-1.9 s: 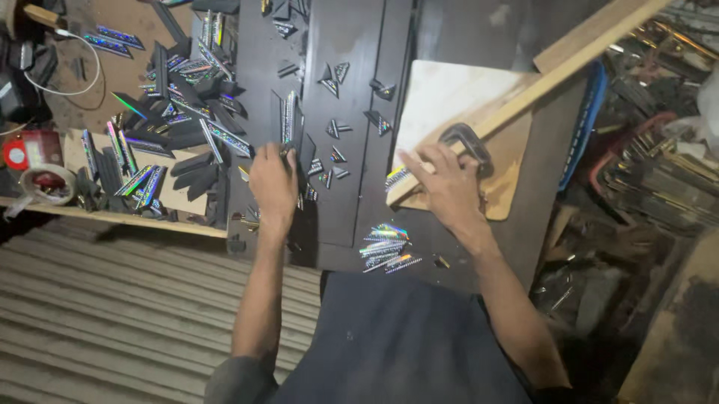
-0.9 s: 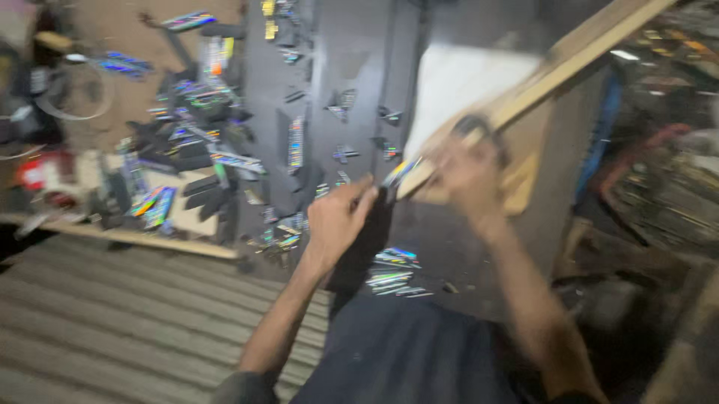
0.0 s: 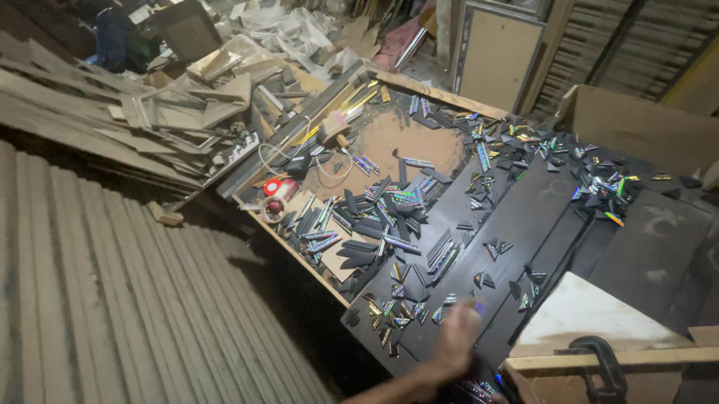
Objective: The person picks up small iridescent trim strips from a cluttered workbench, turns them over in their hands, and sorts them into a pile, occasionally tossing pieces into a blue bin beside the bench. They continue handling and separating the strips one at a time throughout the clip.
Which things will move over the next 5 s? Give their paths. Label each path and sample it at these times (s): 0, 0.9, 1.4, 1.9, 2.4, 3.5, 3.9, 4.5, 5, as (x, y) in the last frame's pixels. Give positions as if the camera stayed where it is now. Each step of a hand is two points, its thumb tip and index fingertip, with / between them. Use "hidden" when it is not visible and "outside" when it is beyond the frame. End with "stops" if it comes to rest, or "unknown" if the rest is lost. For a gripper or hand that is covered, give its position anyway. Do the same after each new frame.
wooden mitre jig with C-clamp: (601, 357) (601, 357) (620, 335) (612, 354) (613, 356) (602, 350) (600, 340) (604, 349) (624, 342)
iridescent trim strip: (477, 306) (524, 352) (539, 332) (526, 354) hidden hidden hidden hidden hidden
iridescent trim strip: hidden (441, 253) (441, 253) (445, 252) (513, 378) (535, 346) hidden hidden hidden
iridescent trim strip: hidden hidden hidden hidden hidden hidden (463, 252) (533, 357) (540, 343)
left hand: (477, 314)/(481, 307) (505, 357)/(504, 348) (502, 330)/(497, 323) (447, 265)/(433, 255) (496, 377)/(488, 356) (451, 257)/(444, 251) (455, 250)/(452, 248) (509, 357)/(500, 353) (520, 338)/(513, 335)
right hand: (489, 374)/(498, 346) (576, 378)/(584, 367) (564, 348)/(558, 326) (555, 379)/(542, 352) (520, 395)/(529, 372) (559, 363)/(550, 332) (533, 362)/(533, 337) (552, 378)/(556, 366) (563, 358)/(560, 332)

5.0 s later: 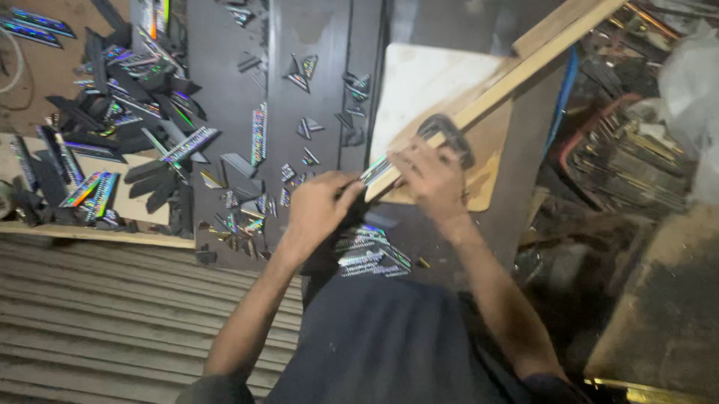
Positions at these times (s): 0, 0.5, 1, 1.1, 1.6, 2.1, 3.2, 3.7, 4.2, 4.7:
wooden mitre jig with C-clamp: (444, 129) (436, 146) (436, 148) (436, 148) (445, 65) (438, 143) (438, 143) (438, 141) (444, 115) (437, 126)
bunch of iridescent trim strips: (371, 251) (371, 251) (371, 251) (371, 251) (371, 251) (371, 251) (371, 251) (371, 251) (371, 251) (389, 262)
iridescent trim strip: (376, 171) (371, 184) hidden hidden hidden hidden hidden hidden hidden hidden
iridescent trim strip: (259, 132) (252, 116) (361, 181) (381, 180) (381, 111) (361, 231) hidden hidden hidden hidden
iridescent trim strip: hidden hidden hidden hidden hidden (242, 156) outside (382, 171) (379, 153) hidden
left hand: (355, 181)/(351, 176) (256, 129)/(248, 123) (349, 193)/(348, 180) (362, 188)/(360, 181) (226, 136)/(207, 117) (263, 161)/(235, 146) outside (368, 185)/(364, 181) (286, 192)/(284, 177) (354, 271)/(395, 237)
right hand: (400, 170)/(390, 149) (404, 193)/(384, 172) (392, 223)/(392, 212) (393, 210)/(393, 195) (407, 115)/(395, 99) (377, 226)/(376, 217) (409, 231)/(413, 223) (400, 194)/(388, 169) (401, 144)/(388, 128) (379, 223)/(374, 202)

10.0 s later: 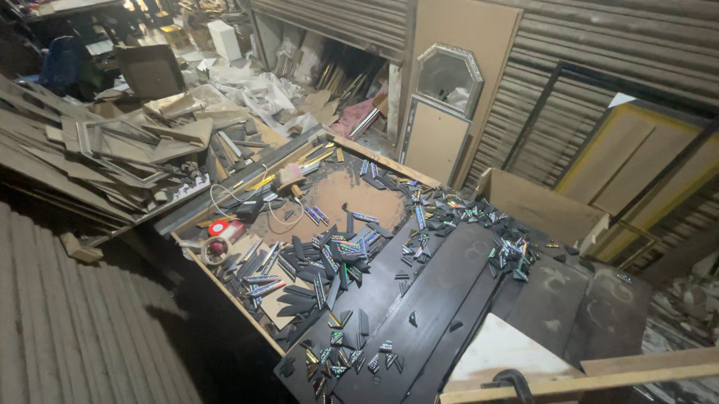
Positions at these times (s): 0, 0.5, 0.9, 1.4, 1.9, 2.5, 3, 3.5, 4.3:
wooden mitre jig with C-clamp: (511, 376) (511, 376) (511, 376) (511, 376) (511, 376) (519, 402) outside outside outside
heap of black and iridescent strips: (258, 277) (258, 277) (258, 277) (258, 277) (258, 277) (258, 277) (281, 279) (323, 299) (322, 302)

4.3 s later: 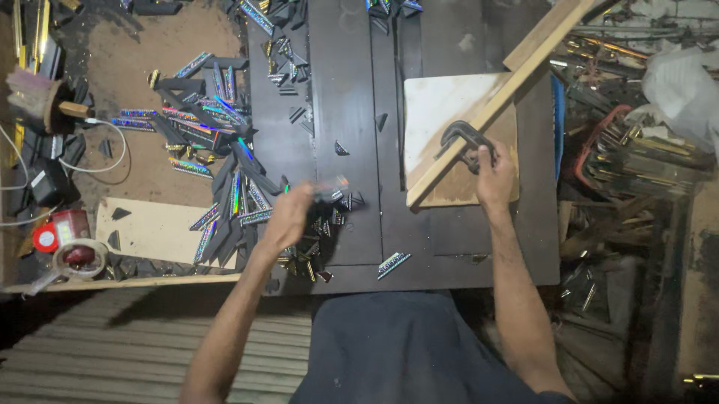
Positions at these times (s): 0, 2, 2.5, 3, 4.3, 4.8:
wooden mitre jig with C-clamp: (462, 139) (455, 128) (453, 155) stops
iridescent trim strip: hidden hidden (343, 237) (387, 198) (411, 220) (411, 258)
iridescent trim strip: hidden hidden hidden hidden (295, 167) (406, 218)
right hand: (482, 143)/(480, 135) (443, 150)/(457, 139) (403, 263)/(389, 245) (418, 255)/(416, 240) (420, 220)/(415, 215) (416, 220)/(412, 209)

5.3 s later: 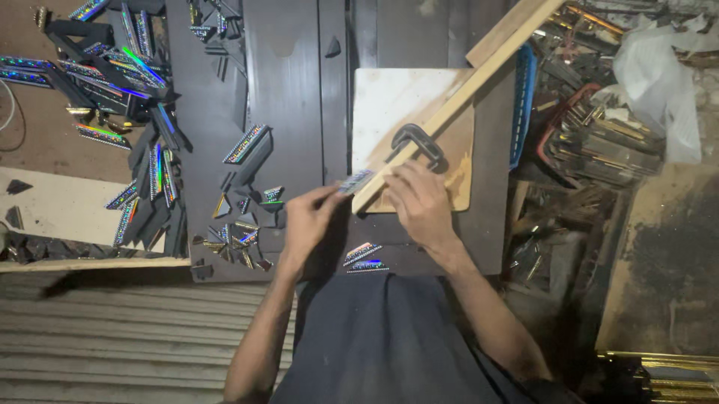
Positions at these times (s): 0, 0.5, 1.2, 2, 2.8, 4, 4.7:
wooden mitre jig with C-clamp: (413, 140) (419, 48) (415, 141) (415, 137) (416, 135) (418, 53) (416, 132)
iridescent trim strip: (355, 182) (364, 87) hidden hidden hidden hidden hidden
iridescent trim strip: (245, 144) (251, 133) (336, 198) (364, 169) (359, 222) hidden hidden
iridescent trim strip: (254, 159) (254, 159) (254, 159) (254, 159) (273, 168) (361, 102) hidden
left hand: (344, 192)/(340, 180) (255, 150)/(240, 134) (337, 202)/(330, 191) (349, 195)/(347, 186) (274, 168)/(264, 155) (248, 110)/(226, 96) (331, 196)/(323, 185)
right hand: (385, 196)/(386, 175) (384, 102)/(375, 87) (356, 229)/(357, 206) (380, 185)/(370, 162) (368, 221)/(362, 207) (385, 111)/(369, 94) (368, 222)/(374, 195)

